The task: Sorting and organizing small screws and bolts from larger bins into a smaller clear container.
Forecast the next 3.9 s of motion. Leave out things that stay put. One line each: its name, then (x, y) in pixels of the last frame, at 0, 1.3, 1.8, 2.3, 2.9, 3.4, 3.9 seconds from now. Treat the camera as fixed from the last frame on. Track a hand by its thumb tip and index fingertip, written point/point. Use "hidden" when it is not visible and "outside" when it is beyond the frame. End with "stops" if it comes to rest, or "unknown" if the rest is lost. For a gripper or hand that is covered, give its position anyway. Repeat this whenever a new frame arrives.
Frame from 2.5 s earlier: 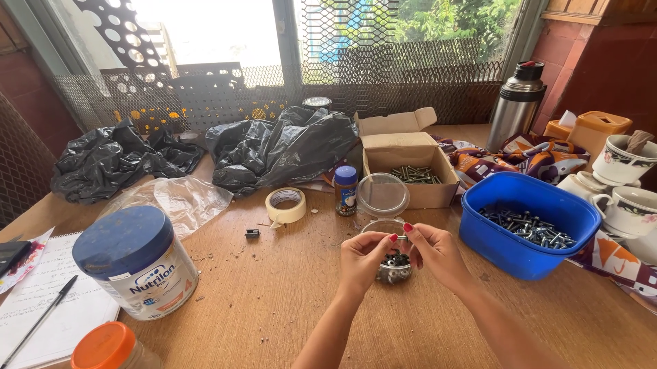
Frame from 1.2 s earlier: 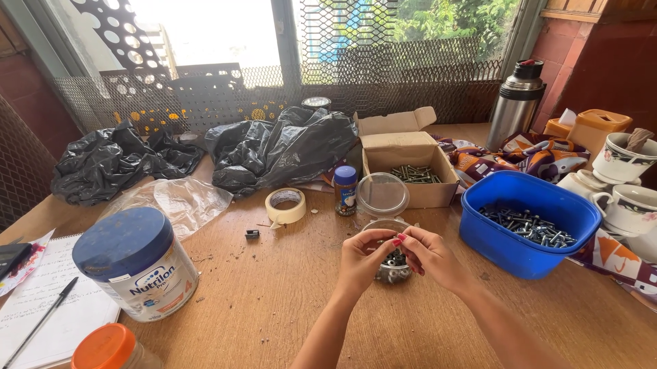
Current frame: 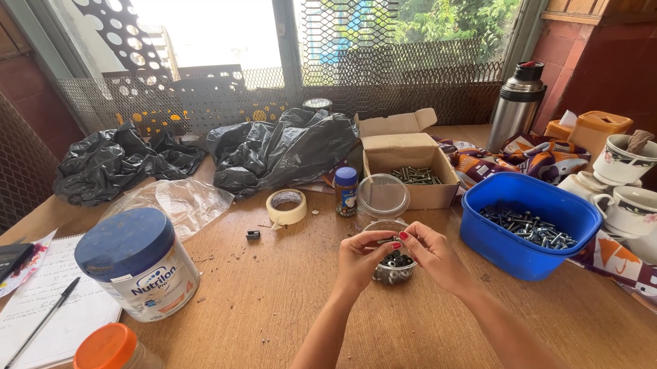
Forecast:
right hand: (403, 232)/(401, 248) (406, 230)/(404, 257) (404, 232)/(395, 240) (404, 237)/(397, 237) (403, 230)/(399, 252) (413, 236)/(404, 235) (403, 235)/(398, 242)

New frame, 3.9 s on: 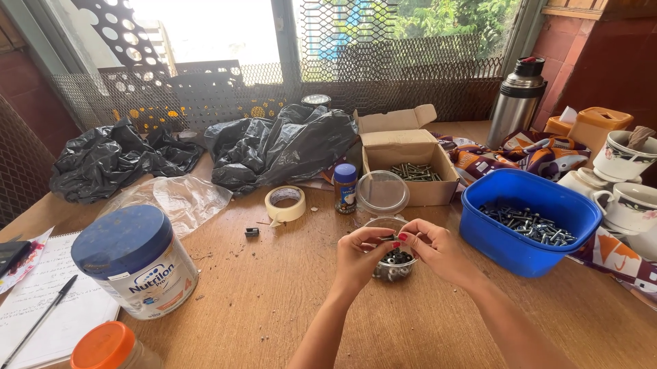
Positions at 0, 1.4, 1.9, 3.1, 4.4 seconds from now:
right hand: (401, 232)/(397, 239) (409, 226)/(409, 255) (404, 242)/(404, 229) (405, 230)/(412, 257) (407, 232)/(403, 237)

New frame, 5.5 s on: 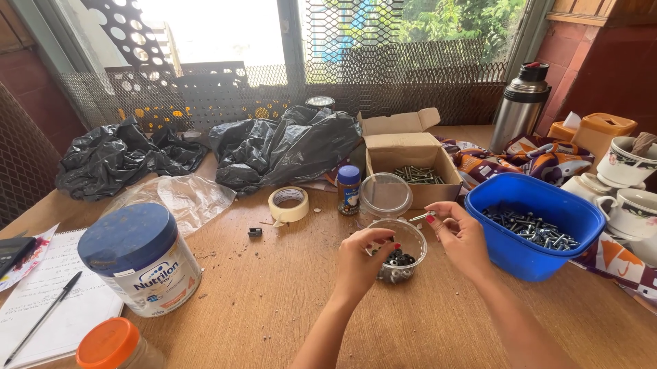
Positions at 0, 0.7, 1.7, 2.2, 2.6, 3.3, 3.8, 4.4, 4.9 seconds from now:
silver metal bolt: (421, 216) (439, 199) hidden hidden hidden hidden hidden hidden hidden
silver metal bolt: hidden hidden hidden hidden (447, 209) (383, 233) (381, 225) (397, 232) (394, 227)
left hand: (396, 246)/(394, 235) (401, 255)/(398, 249) (395, 249)/(393, 246) (398, 248)/(395, 246) (398, 249)/(395, 236) (389, 234)/(387, 226) (388, 229)/(387, 223) (392, 239)/(389, 235) (380, 229)/(378, 227)
right hand: (430, 219)/(428, 212) (434, 198)/(437, 198) (512, 230)/(514, 222) (522, 226)/(527, 226) (441, 216)/(439, 210) (395, 239)/(393, 228) (393, 236)/(385, 236) (414, 225)/(407, 223) (404, 233)/(405, 218)

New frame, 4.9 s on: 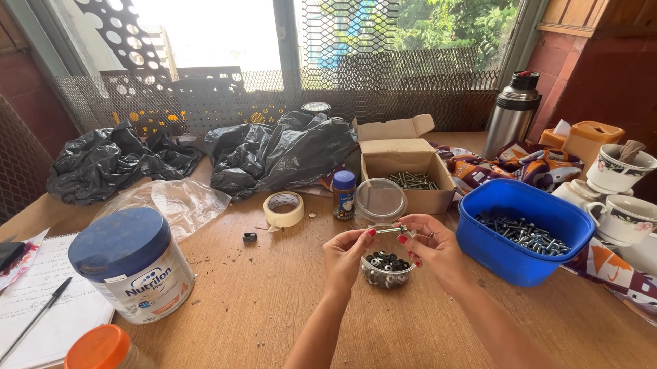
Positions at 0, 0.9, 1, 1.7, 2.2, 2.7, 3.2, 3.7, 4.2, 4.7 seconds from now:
silver metal bolt: (390, 231) (391, 234) (392, 233) (393, 234) (396, 238) (393, 237) (393, 233) (398, 241) stops
left hand: (377, 232)/(374, 231) (377, 233)/(375, 231) (379, 234)/(377, 232) (379, 233)/(378, 232) (386, 237)/(384, 236) (383, 236)/(382, 236) (381, 232)/(379, 233) (389, 238)/(386, 238) (382, 234)/(381, 234) (388, 236)/(386, 236)
right hand: (401, 237)/(401, 222) (404, 240)/(405, 227) (406, 239)/(404, 230) (401, 243)/(402, 226) (408, 226)/(407, 256) (406, 238)/(403, 237) (404, 239)/(404, 222) (407, 227)/(409, 258) (404, 237)/(404, 226) (404, 230)/(402, 234)

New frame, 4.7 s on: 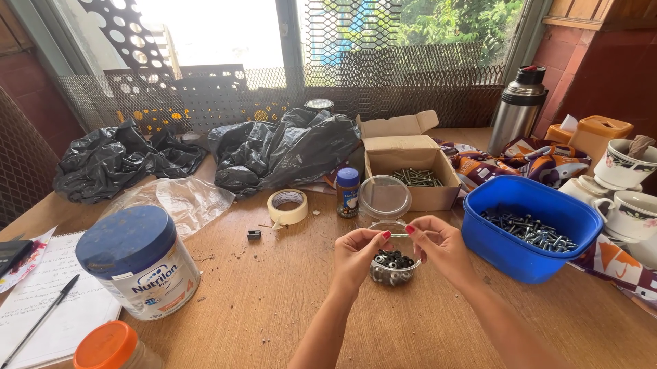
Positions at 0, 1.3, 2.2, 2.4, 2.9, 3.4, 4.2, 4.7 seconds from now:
silver metal bolt: (399, 236) (402, 238) (401, 238) (397, 232) (402, 238) (397, 236) (383, 240) (382, 241)
left hand: (392, 233)/(390, 233) (396, 236)/(393, 236) (392, 235)/(390, 236) (386, 231)/(384, 231) (395, 237)/(393, 235) (390, 235)/(389, 234) (400, 246)/(391, 233) (401, 247)/(392, 233)
right hand: (408, 227)/(406, 231) (411, 225)/(412, 253) (411, 224)/(412, 257) (401, 242)/(403, 224) (412, 226)/(407, 252) (409, 230)/(404, 236) (402, 233)/(395, 245) (404, 231)/(400, 250)

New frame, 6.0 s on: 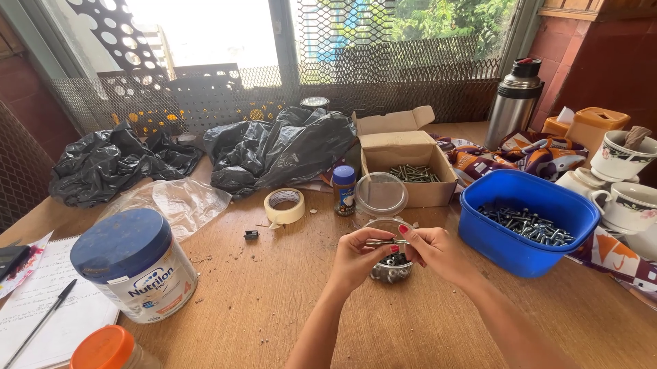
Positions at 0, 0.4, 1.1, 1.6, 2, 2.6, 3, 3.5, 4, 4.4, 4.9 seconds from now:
right hand: (402, 227)/(406, 259) (397, 240)/(397, 234) (399, 233)/(395, 241) (403, 227)/(408, 257) (401, 244)/(403, 236) (398, 233)/(396, 237) (403, 235)/(399, 236) (404, 229)/(401, 243) (411, 221)/(404, 244) (406, 224)/(402, 244) (412, 217)/(402, 246)

